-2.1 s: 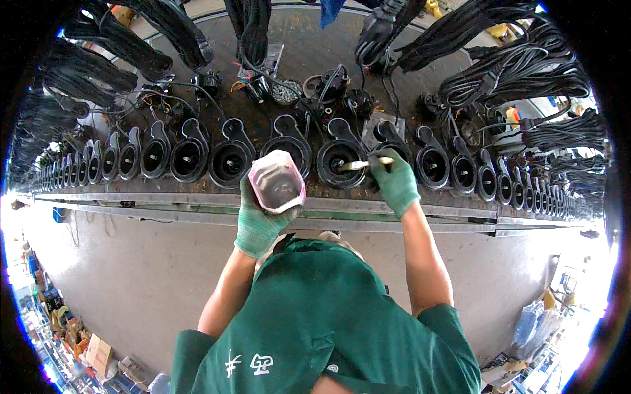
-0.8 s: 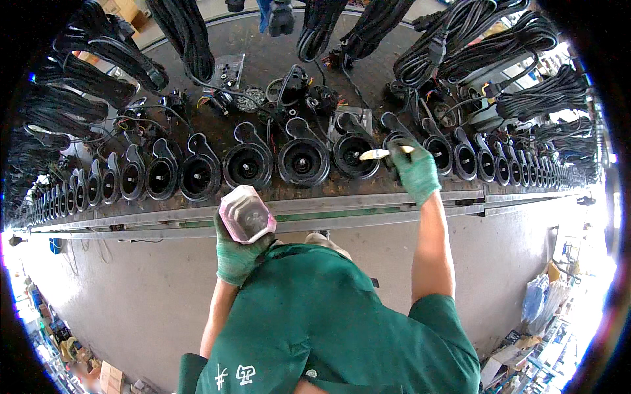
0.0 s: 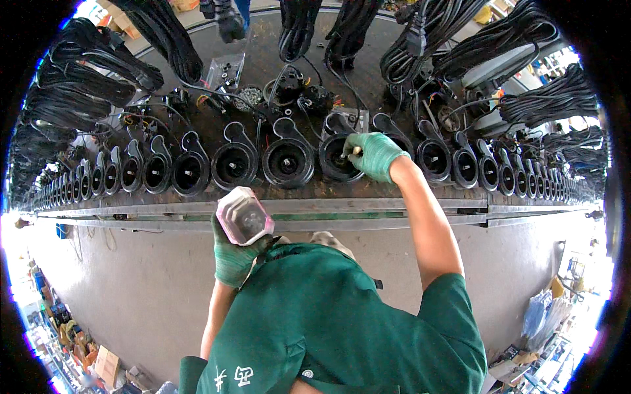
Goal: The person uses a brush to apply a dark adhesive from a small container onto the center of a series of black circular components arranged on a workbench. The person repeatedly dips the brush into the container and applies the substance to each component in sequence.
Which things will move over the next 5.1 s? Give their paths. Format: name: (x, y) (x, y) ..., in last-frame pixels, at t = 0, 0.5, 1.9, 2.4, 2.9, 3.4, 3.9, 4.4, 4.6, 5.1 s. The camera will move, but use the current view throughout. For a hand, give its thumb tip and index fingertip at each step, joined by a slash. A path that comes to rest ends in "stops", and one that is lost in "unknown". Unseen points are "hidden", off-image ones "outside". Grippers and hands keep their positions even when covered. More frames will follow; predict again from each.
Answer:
pink translucent plastic container: (245, 217) (263, 213) (355, 204) (395, 198) (393, 195) (394, 177) (368, 189) (355, 203) (361, 202) (384, 210)
small wooden-handled brush: (351, 153) (427, 144) (442, 150) (436, 207) (447, 205) (453, 186) (441, 159) (434, 158) (443, 155) (482, 175)
left hand: (272, 232)/(241, 200) (288, 236)/(264, 198) (375, 230)/(342, 184) (396, 214)/(383, 172) (397, 216)/(379, 172) (406, 210)/(380, 159) (387, 217)/(357, 174) (377, 227)/(343, 188) (382, 226)/(350, 187) (400, 229)/(385, 195)
right hand: (354, 155)/(350, 152) (432, 152)/(427, 143) (450, 163)/(447, 151) (440, 215)/(436, 202) (454, 210)/(451, 201) (476, 186)/(464, 180) (445, 157)/(443, 153) (431, 163)/(429, 159) (445, 162)/(441, 155) (485, 172)/(481, 172)

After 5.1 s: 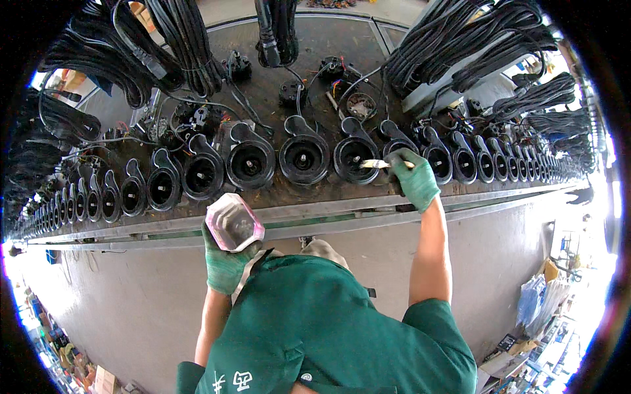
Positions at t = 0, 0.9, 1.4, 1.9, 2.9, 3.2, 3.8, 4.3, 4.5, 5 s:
pink translucent plastic container: (234, 223) (250, 227) (284, 220) (312, 229) (375, 200) (392, 200) (397, 188) (398, 177) (388, 187) (365, 209)
small wooden-handled brush: (386, 164) (372, 156) (433, 162) (402, 151) (455, 190) (434, 203) (457, 195) (466, 170) (443, 163) (436, 165)
left hand: (260, 240)/(232, 208) (272, 249)/(239, 209) (313, 238)/(279, 206) (344, 242)/(305, 212) (384, 224)/(360, 178) (393, 217)/(381, 173) (409, 214)/(383, 167) (415, 202)/(389, 162) (405, 206)/(382, 172) (388, 227)/(354, 197)
right hand: (390, 159)/(386, 160) (373, 162)/(369, 160) (436, 162)/(435, 158) (393, 152)/(392, 149) (460, 196)/(457, 182) (429, 211)/(430, 199) (470, 195)/(462, 189) (473, 168)/(470, 166) (445, 163)/(443, 157) (434, 168)/(432, 164)

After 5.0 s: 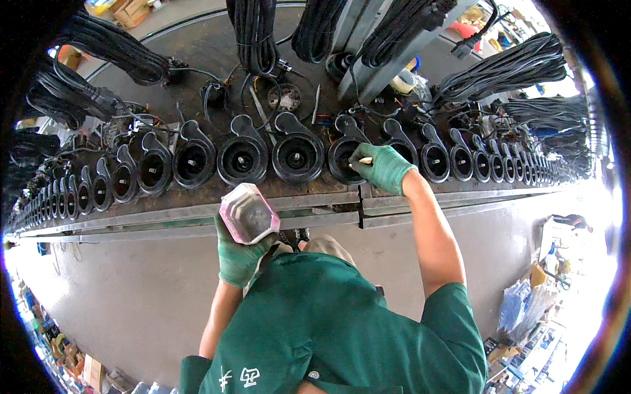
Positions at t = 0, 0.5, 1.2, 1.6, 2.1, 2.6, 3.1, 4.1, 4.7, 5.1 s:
pink translucent plastic container: (248, 214) (270, 220) (327, 224) (333, 223) (375, 200) (424, 195) (427, 184) (373, 200) (369, 213) (400, 214)
small wooden-handled brush: (360, 162) (426, 153) (401, 151) (401, 159) (468, 181) (459, 207) (477, 194) (438, 153) (455, 153) (472, 164)
left hand: (278, 235)/(237, 201) (294, 245)/(262, 203) (349, 238)/(331, 208) (355, 237)/(336, 207) (389, 223)/(360, 178) (421, 211)/(420, 169) (433, 205)/(417, 163) (394, 221)/(360, 186) (388, 232)/(359, 198) (414, 224)/(398, 198)
right hand: (356, 166)/(357, 161) (430, 158)/(426, 151) (394, 153)/(393, 148) (402, 163)/(397, 160) (478, 188)/(475, 176) (460, 215)/(458, 201) (484, 202)/(480, 192) (430, 155)/(428, 150) (460, 154)/(455, 150) (474, 160)/(472, 157)

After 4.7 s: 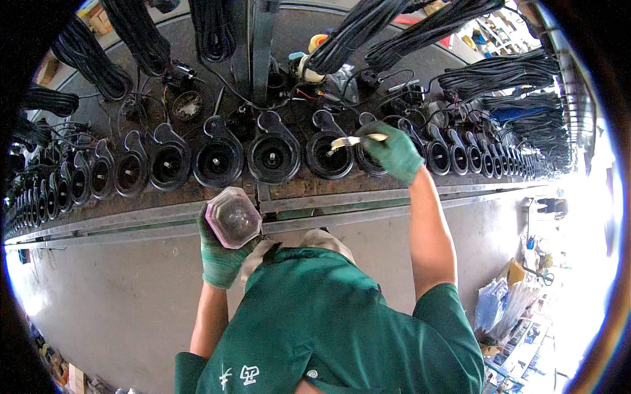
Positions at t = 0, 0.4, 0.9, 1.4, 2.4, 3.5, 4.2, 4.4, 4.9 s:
pink translucent plastic container: (234, 218) (260, 217) (285, 231) (302, 225) (335, 215) (412, 188) (421, 176) (422, 172) (412, 171)
small wooden-handled brush: (359, 140) (395, 153) (372, 148) (392, 142) (410, 154) (452, 201) (467, 182) (465, 176) (452, 162)
left hand: (261, 238)/(220, 201) (289, 229)/(253, 199) (313, 238)/(275, 211) (330, 235)/(298, 205) (359, 228)/(333, 194) (408, 206)/(407, 161) (429, 194)/(412, 158) (430, 194)/(412, 156) (422, 192)/(405, 158)
right hand: (365, 141)/(361, 137) (396, 148)/(395, 145) (369, 151)/(367, 146) (397, 147)/(391, 140) (407, 158)/(405, 153) (455, 207)/(454, 194) (474, 183)/(468, 179) (475, 175)/(467, 172) (458, 161)/(454, 158)

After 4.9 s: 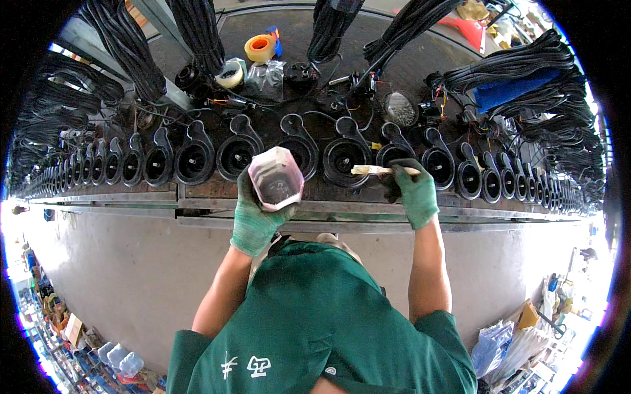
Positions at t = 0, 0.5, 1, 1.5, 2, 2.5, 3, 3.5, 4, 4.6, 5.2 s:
pink translucent plastic container: (276, 179) (254, 198) (256, 200) (275, 205) (284, 218) (306, 202) (361, 202) (413, 209) (409, 193) (391, 190) (364, 204)
small wooden-handled brush: (385, 170) (353, 156) (380, 149) (413, 165) (397, 166) (408, 159) (453, 199) (443, 219) (466, 204) (450, 169) (440, 170)
left hand: (299, 206)/(262, 162) (280, 221)/(242, 183) (280, 220)/(244, 186) (302, 225)/(264, 190) (311, 235)/(275, 202) (325, 230)/(294, 184) (370, 226)/(349, 178) (412, 228)/(405, 182) (418, 219)/(399, 175) (404, 217)/(382, 174) (385, 226)/(351, 189)
right hand: (393, 168)/(389, 164) (344, 157)/(347, 152) (389, 154)/(385, 146) (410, 163)/(411, 159) (394, 171)/(392, 164) (410, 165)/(399, 164) (463, 213)/(461, 197) (443, 227)/(440, 213) (477, 210)/(471, 203) (454, 170)/(451, 165) (442, 174)/(435, 169)

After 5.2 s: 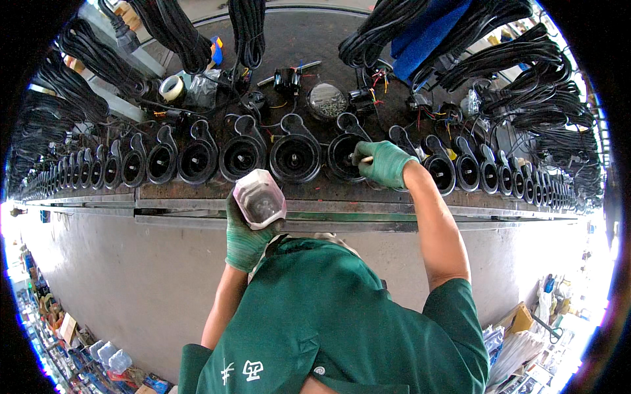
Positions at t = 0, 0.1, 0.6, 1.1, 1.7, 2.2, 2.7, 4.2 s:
pink translucent plastic container: (259, 199) (261, 199) (276, 202) (294, 215) (312, 203) (338, 204) (368, 216) (445, 210)
small wooden-handled brush: (364, 160) (374, 157) (431, 174) (404, 162) (429, 164) (452, 179) (436, 176) (474, 220)
left hand: (285, 223)/(246, 184) (286, 222)/(248, 184) (302, 223)/(266, 185) (319, 235)/(282, 200) (328, 228)/(300, 184) (356, 227)/(329, 185) (389, 238)/(355, 196) (438, 226)/(444, 184)
right hand: (365, 164)/(360, 160) (371, 161)/(365, 157) (435, 177)/(434, 169) (393, 163)/(394, 159) (433, 171)/(429, 162) (453, 177)/(451, 173) (434, 179)/(431, 172) (474, 228)/(474, 216)

